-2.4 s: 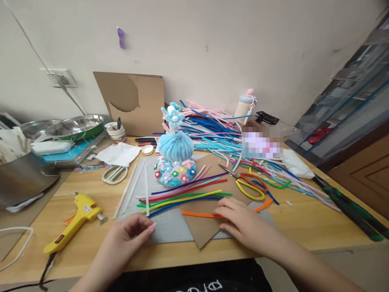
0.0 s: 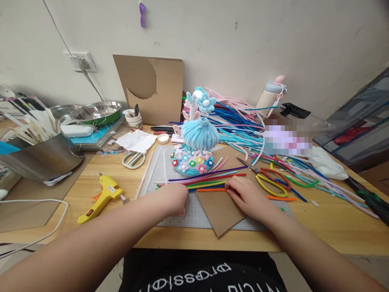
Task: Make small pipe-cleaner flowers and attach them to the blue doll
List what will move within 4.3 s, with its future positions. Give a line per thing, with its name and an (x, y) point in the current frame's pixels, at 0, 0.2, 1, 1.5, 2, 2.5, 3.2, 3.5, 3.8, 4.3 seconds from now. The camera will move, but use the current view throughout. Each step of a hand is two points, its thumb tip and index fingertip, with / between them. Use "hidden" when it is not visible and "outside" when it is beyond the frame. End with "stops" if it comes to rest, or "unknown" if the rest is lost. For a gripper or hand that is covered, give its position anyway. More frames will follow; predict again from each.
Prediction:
small pink pipe-cleaner flower: hidden hidden (208, 192) (210, 190) (211, 194) (212, 191) (210, 192) (208, 187) (200, 181) (206, 182)
orange pipe cleaner: (244, 191) (244, 191) (256, 190) stops
left hand: (184, 217)/(184, 210) (183, 217)/(181, 212) (209, 194)/(205, 194) (212, 193)/(212, 192) (213, 195)/(215, 196) (217, 192)/(214, 190) (213, 185)/(210, 188) (210, 184)/(207, 186) (202, 176)/(200, 183) (207, 180)/(205, 181)
right hand: (229, 189)/(227, 192) (229, 189)/(227, 192) (214, 185)/(217, 192) (211, 184)/(211, 192) (212, 191)/(213, 196) (210, 188)/(213, 195) (212, 193)/(209, 202) (207, 186)/(208, 194) (201, 180)/(202, 192) (206, 179)/(206, 186)

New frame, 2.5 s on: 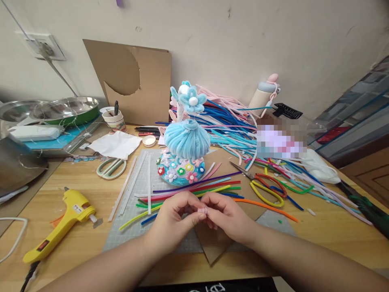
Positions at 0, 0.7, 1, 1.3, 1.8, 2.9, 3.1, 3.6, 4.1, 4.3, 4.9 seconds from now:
small pink pipe-cleaner flower: (202, 212) (200, 214) (198, 206) (188, 200) (195, 200) (196, 211) (194, 210) (195, 231) (196, 230) (195, 233) (195, 235)
left hand: (208, 215)/(205, 211) (204, 206)/(200, 208) (201, 204)/(197, 205) (191, 193)/(189, 201) (197, 199)/(195, 199) (197, 209)/(194, 210) (195, 204)/(192, 207) (199, 224)/(198, 220) (197, 225)/(202, 222) (199, 225)/(202, 225) (194, 227)/(201, 231)
right hand: (200, 208)/(205, 215) (203, 215)/(200, 226) (197, 204)/(198, 215) (189, 199)/(190, 214) (196, 197)/(195, 206) (195, 207)/(199, 212) (194, 206)/(197, 212) (195, 223)/(197, 227) (197, 225)/(200, 229) (197, 226)/(199, 232) (196, 228)/(197, 229)

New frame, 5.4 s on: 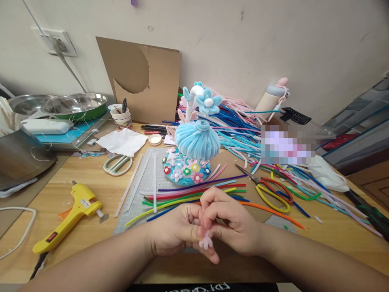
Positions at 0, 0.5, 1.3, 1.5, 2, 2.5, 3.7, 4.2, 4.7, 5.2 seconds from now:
small pink pipe-cleaner flower: (206, 242) (205, 210) (200, 208) (201, 211) (202, 200) (198, 199) (198, 199) (200, 200) stops
left hand: (208, 237)/(210, 243) (206, 211)/(202, 207) (202, 201)/(200, 205) (205, 204)/(200, 207) (206, 200)/(201, 201) (206, 203)/(199, 203) (203, 201)/(199, 207) (204, 199)/(199, 204) stops
right hand: (204, 231)/(204, 235) (208, 209)/(210, 211) (204, 205)/(204, 210) (204, 206)/(205, 212) (207, 201)/(204, 202) (207, 204)/(204, 209) (204, 203)/(199, 204) (207, 205)/(203, 208) stops

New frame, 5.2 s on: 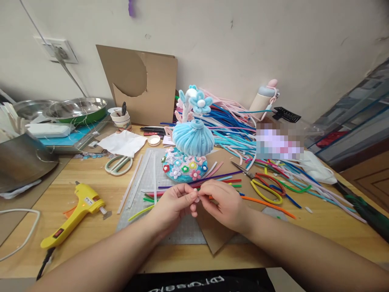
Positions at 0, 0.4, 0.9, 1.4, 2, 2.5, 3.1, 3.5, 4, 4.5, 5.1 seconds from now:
small pink pipe-cleaner flower: (197, 195) (196, 196) (196, 194) (202, 203) (202, 210) (204, 213) (202, 215) (202, 207) (198, 198) stops
left hand: (199, 192)/(195, 197) (200, 195)/(194, 197) (201, 195)/(195, 200) (204, 206)/(200, 200) (208, 218)/(201, 209) (209, 219)/(200, 215) (208, 221)/(201, 215) (208, 216)/(202, 205) (204, 202)/(197, 202) stops
right hand: (203, 197)/(198, 200) (203, 199)/(197, 201) (202, 198)/(197, 200) (203, 198)/(203, 200) (203, 204)/(206, 208) (204, 208)/(206, 212) (204, 209)/(205, 212) (207, 205)/(207, 209) (206, 202)/(199, 202) (205, 200)/(202, 203) (200, 197)/(205, 199)

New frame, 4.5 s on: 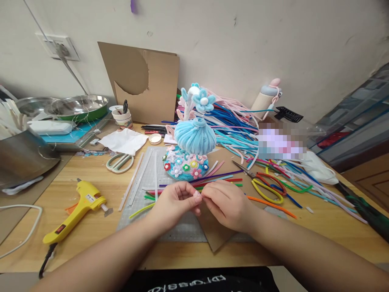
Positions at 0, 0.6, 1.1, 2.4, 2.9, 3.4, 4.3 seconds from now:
left hand: (206, 198)/(197, 199) (204, 199)/(200, 198) (201, 192)/(201, 200) (204, 196)/(199, 198) (205, 197)/(198, 200) stops

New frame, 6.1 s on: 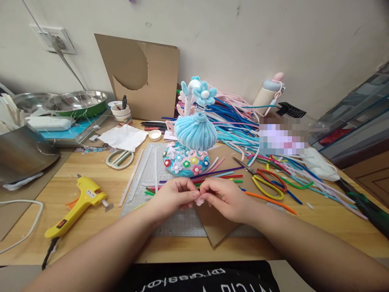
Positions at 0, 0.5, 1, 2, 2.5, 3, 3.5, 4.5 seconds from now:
small pink pipe-cleaner flower: (199, 200) (200, 190) (199, 203) (197, 185) (199, 192) stops
left hand: (204, 193)/(197, 198) (201, 188)/(202, 192) (203, 201)/(202, 207) (203, 188)/(196, 189) (201, 188)/(199, 192) (204, 190)/(200, 186) (207, 196)/(197, 196) (204, 193)/(196, 193)
right hand: (203, 196)/(202, 202) (204, 189)/(204, 194) (202, 200)/(203, 203) (202, 180)/(204, 188) (200, 188)/(205, 196) (200, 186)/(203, 192) (199, 189)/(204, 195) (200, 193)/(202, 196)

